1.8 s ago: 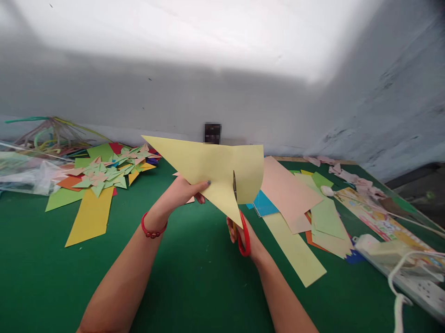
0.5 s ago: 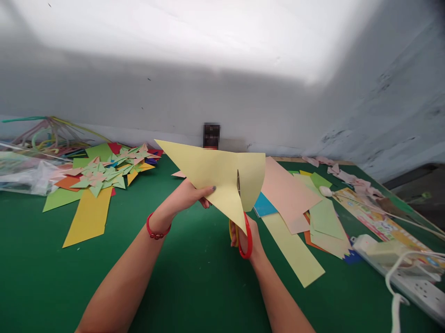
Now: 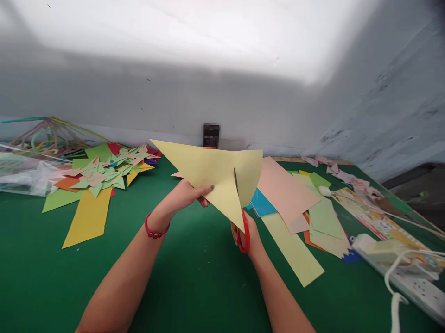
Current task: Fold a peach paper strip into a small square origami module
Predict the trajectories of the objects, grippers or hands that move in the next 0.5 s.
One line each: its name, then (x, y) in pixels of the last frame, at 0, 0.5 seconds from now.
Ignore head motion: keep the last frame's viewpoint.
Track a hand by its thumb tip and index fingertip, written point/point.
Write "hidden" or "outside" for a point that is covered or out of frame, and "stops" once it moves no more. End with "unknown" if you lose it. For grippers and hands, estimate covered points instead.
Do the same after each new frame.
large pale yellow paper sheet: (212, 173) (220, 179)
red and yellow handled scissors: (241, 213) (243, 236)

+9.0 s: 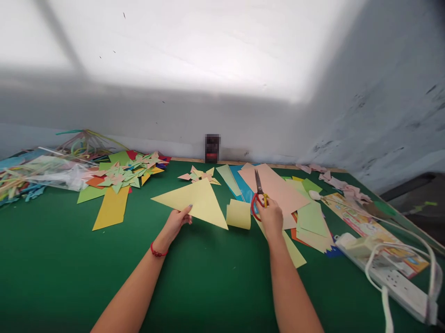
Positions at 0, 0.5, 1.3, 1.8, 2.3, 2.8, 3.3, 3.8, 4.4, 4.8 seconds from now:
large pale yellow paper sheet: (197, 199) (193, 197) (198, 201) (213, 213) (219, 208) (204, 210) (207, 199) (202, 207) (206, 215) (216, 197)
red and yellow handled scissors: (260, 193) (270, 205) stops
pale yellow paper strip: (238, 215) (238, 215) (274, 207) stops
left hand: (194, 205)/(193, 212) (190, 204)/(189, 211) (195, 207)/(195, 214) (197, 212)/(196, 222) (172, 197)/(177, 200) (213, 220)/(214, 212) (205, 213)/(206, 207) (197, 207)/(196, 202) (200, 211)/(203, 214) (188, 202)/(190, 206)
right hand: (257, 200)/(262, 200) (254, 211)/(255, 202) (288, 204)/(295, 199) (223, 219)/(222, 223) (229, 214)/(227, 216) (225, 216)/(218, 209) (214, 222)/(208, 211) (211, 225)/(208, 210) (216, 222)/(216, 208) (236, 203)/(236, 200)

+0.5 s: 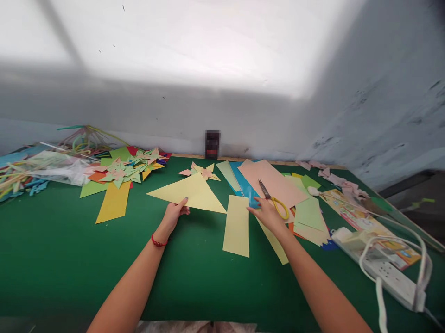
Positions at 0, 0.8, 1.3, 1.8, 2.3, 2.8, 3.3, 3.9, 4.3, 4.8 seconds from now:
large pale yellow paper sheet: (193, 192) (198, 196) (212, 207) (218, 203) (203, 204) (206, 194) (202, 201) (205, 210) (215, 192) (218, 198)
pale yellow paper strip: (237, 225) (272, 202) stops
left hand: (190, 199)/(189, 205) (194, 202)/(194, 209) (197, 206)/(196, 216) (172, 192)/(177, 195) (213, 214)/(213, 206) (204, 207)/(205, 202) (197, 201)/(196, 197) (199, 206)/(203, 208) (188, 197)/(190, 200) (194, 205)/(196, 202)
right hand: (252, 206)/(254, 198) (286, 199)/(292, 194) (222, 213)/(221, 218) (228, 209)/(226, 211) (224, 210)/(217, 204) (213, 216)/(208, 205) (210, 219)/(207, 204) (215, 216)/(215, 203) (234, 198)/(234, 195) (239, 199)/(237, 196)

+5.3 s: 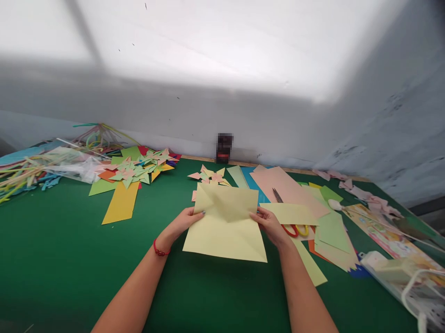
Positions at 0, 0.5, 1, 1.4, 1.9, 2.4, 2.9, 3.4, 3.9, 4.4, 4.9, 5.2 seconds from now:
large pale yellow paper sheet: (226, 222) (231, 228) (230, 213) (250, 211) (229, 230) (228, 233) (226, 238) (228, 245) (226, 248) (224, 254) stops
left hand: (206, 214)/(211, 211) (206, 215)/(211, 213) (204, 213)/(206, 206) (220, 222)/(223, 214) (216, 211)/(223, 212) (216, 211)/(215, 216) (220, 209)/(222, 210) (222, 213)/(222, 217) (218, 210)/(214, 219) (221, 213)/(221, 219) stops
right hand: (252, 214)/(247, 206) (254, 217)/(250, 212) (258, 213)/(255, 197) (234, 217)/(242, 196) (233, 219)/(231, 212) (232, 217)/(233, 215) (234, 216)/(229, 213) (235, 217)/(234, 210) (236, 215)/(242, 201) (239, 216)/(243, 219) (237, 217)/(241, 219) (236, 219)/(242, 220)

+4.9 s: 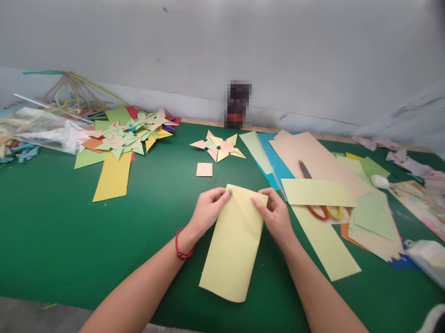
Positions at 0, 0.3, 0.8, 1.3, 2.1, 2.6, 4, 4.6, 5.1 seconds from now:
large pale yellow paper sheet: (235, 243) (237, 245) (236, 245) (235, 245) (230, 246) (231, 250) (232, 231) (227, 222) (238, 253)
left hand: (232, 193)/(234, 199) (233, 195)/(236, 198) (233, 194)/(235, 199) (232, 193)/(234, 200) (229, 192)/(231, 197) (228, 191)/(230, 196) (212, 181)/(217, 181) (207, 177)/(211, 178) (230, 194)/(232, 197)
right hand: (254, 199)/(258, 200) (253, 201)/(260, 201) (253, 202)/(259, 201) (252, 202)/(259, 201) (257, 198)/(259, 202) (258, 198)/(256, 199) (242, 208)/(248, 216) (241, 209)/(250, 218) (262, 197)/(261, 201)

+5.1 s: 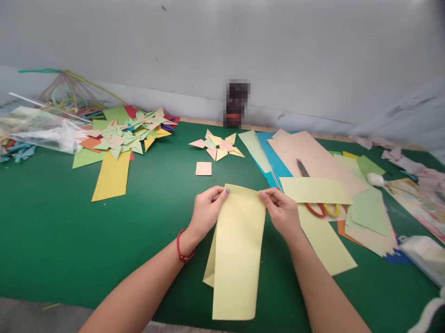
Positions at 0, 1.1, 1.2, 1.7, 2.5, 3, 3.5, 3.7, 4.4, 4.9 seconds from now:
large pale yellow paper sheet: (238, 250) (233, 238) (230, 233) (225, 219) (217, 206) (227, 188) (254, 208) (248, 206) (244, 214) (234, 232)
left hand: (229, 192)/(232, 196) (218, 184)/(222, 187) (215, 182)/(219, 184) (203, 174)/(208, 177) (197, 171)/(201, 177) (200, 177)/(206, 182) (241, 219)/(251, 226) (219, 183)/(221, 176) (231, 193)/(231, 200) (227, 190)/(223, 197)
right hand: (261, 195)/(259, 199) (249, 201)/(247, 209) (246, 204)/(244, 214) (239, 206)/(244, 218) (235, 212)/(240, 217) (258, 195)/(253, 194) (279, 186)/(291, 167) (275, 188)/(286, 167) (258, 197)/(252, 188) (248, 203)/(244, 198)

